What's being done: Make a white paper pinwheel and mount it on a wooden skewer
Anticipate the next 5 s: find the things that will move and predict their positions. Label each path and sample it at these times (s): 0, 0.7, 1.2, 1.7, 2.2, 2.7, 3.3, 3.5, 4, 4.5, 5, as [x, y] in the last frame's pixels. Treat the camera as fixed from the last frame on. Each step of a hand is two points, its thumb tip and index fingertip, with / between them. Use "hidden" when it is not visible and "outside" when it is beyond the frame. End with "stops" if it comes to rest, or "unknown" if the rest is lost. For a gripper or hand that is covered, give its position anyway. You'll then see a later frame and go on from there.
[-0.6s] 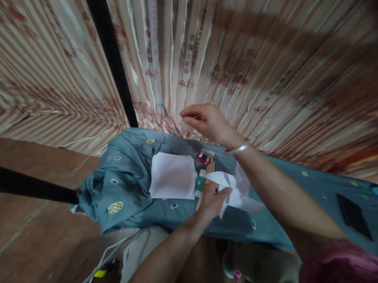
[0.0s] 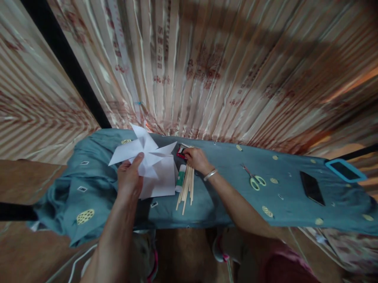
white paper pinwheel: [145, 155] [149, 154] [149, 154] [151, 154] [153, 153] [163, 155] [198, 158] [202, 159] [207, 160] [207, 160] [212, 165]
small metal thumbtack: hidden hidden hidden [188, 149] [186, 149] [201, 162] [221, 174] [224, 171] hidden hidden hidden
left hand: [146, 152]/[142, 155] [150, 153]/[145, 157] [151, 153]/[146, 156] [152, 153]/[148, 155] [154, 153]/[150, 155] [165, 153]/[160, 154] [199, 158]/[194, 159] [204, 158]/[199, 159] [209, 159]/[205, 161] [209, 159]/[204, 161] [215, 164]/[208, 165]
right hand: [187, 155]/[183, 156] [185, 155]/[184, 157] [185, 154]/[183, 155] [188, 150]/[187, 149] [188, 151]/[187, 148] [202, 162]/[201, 162] [223, 176]/[219, 174] [227, 173]/[224, 171] [229, 175]/[226, 173] [226, 179]/[225, 180] [262, 183]/[254, 183]

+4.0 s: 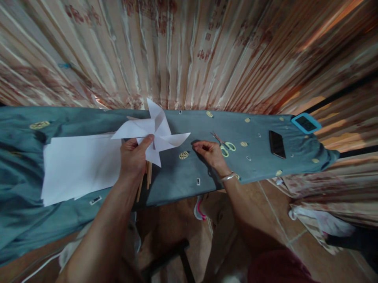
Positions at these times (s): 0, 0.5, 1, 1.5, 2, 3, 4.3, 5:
white paper pinwheel: [155, 135] [156, 136] [164, 141] [175, 146] [176, 149] stops
small metal thumbtack: hidden hidden hidden [190, 151] [178, 152] stops
left hand: [156, 135]/[152, 138] [157, 134]/[152, 138] [166, 139]/[161, 142] [173, 146]/[171, 147] [176, 149]/[176, 152] stops
right hand: [193, 149]/[191, 147] [189, 153]/[189, 155] [215, 154]/[211, 154] [195, 154]/[194, 153] [178, 153]/[179, 153] stops

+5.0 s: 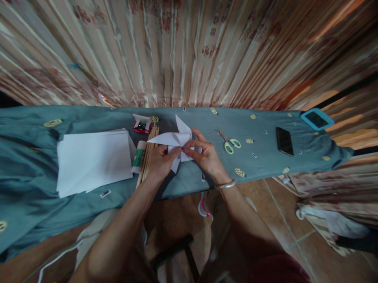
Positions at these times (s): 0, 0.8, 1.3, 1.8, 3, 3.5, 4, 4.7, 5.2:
left hand: [181, 148]/[181, 149] [184, 149]/[183, 148] [183, 150]/[182, 149] [185, 152]/[183, 150] [181, 151]/[177, 151] stops
right hand: [183, 150]/[184, 150] [183, 149]/[184, 150] [183, 150]/[195, 127] [184, 152]/[187, 133] [181, 150]/[184, 139] [181, 150]/[183, 141] [180, 151]/[182, 142] [180, 149]/[183, 140] [181, 150]/[183, 139]

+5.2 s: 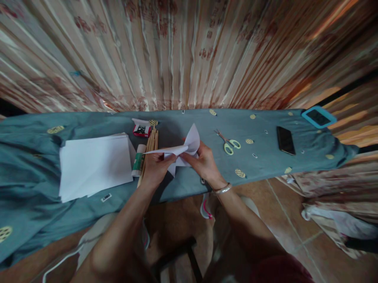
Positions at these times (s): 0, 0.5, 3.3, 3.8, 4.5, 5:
white paper pinwheel: [178, 154] [178, 154] [214, 189] [215, 189] [209, 189] [196, 196]
small metal thumbtack: hidden hidden hidden [213, 170] [204, 176] [198, 180]
wooden skewer: hidden hidden hidden [196, 171] [193, 170] [187, 162]
right hand: [180, 153]/[182, 141] [180, 156]/[181, 145] [230, 190]/[229, 174] [230, 192]/[228, 174] [225, 192]/[219, 176] [208, 194]/[208, 181]

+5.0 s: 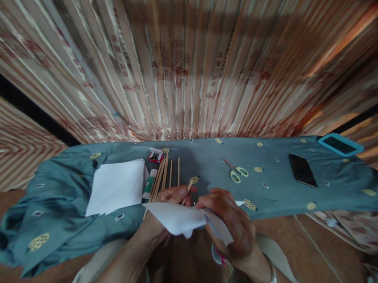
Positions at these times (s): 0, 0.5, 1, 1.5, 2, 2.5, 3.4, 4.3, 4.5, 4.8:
white paper pinwheel: [192, 218] [192, 216] [193, 217] [196, 215] [196, 217] [195, 214] [192, 189] stops
wooden skewer: [189, 188] [191, 190] [192, 195] [196, 198] [197, 200] [195, 199] hidden hidden hidden hidden
left hand: [191, 189]/[193, 193] [193, 192]/[191, 198] [195, 196]/[191, 202] [197, 200]/[198, 203] [197, 203]/[197, 201] [192, 202]/[194, 199] [189, 190]/[193, 190] [194, 189]/[195, 191] [193, 191]/[195, 192] [191, 192]/[194, 193]
right hand: [204, 218]/[201, 205] [210, 217]/[202, 202] [210, 220]/[203, 203] [211, 219]/[206, 202] [212, 221]/[205, 204] [207, 210]/[203, 202] [197, 190]/[195, 182] [197, 189]/[194, 185] stops

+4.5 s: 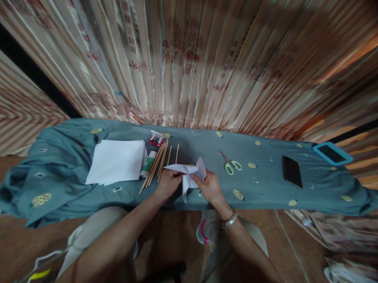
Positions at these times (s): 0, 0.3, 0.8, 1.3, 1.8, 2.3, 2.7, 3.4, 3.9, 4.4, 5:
white paper pinwheel: [188, 174] [188, 174] [192, 172] [191, 173] [193, 174] [191, 174] [191, 175] [194, 174] [189, 178] [180, 183] [178, 180]
left hand: [188, 174]/[190, 176] [186, 176]/[189, 177] [188, 175]/[192, 176] [191, 176]/[190, 178] [192, 176]/[190, 177] [190, 175]/[191, 174] [190, 175]/[191, 175] [186, 177]/[187, 182] [185, 184]/[179, 195] [176, 190]/[168, 204] [173, 189]/[176, 201]
right hand: [191, 174]/[189, 170] [191, 175]/[188, 171] [194, 174]/[192, 172] [193, 174]/[191, 172] [193, 175]/[191, 173] [192, 175]/[191, 174] [192, 176]/[191, 174] [195, 175]/[193, 174] [189, 179]/[190, 181] [179, 184]/[181, 186] [177, 181]/[179, 185]

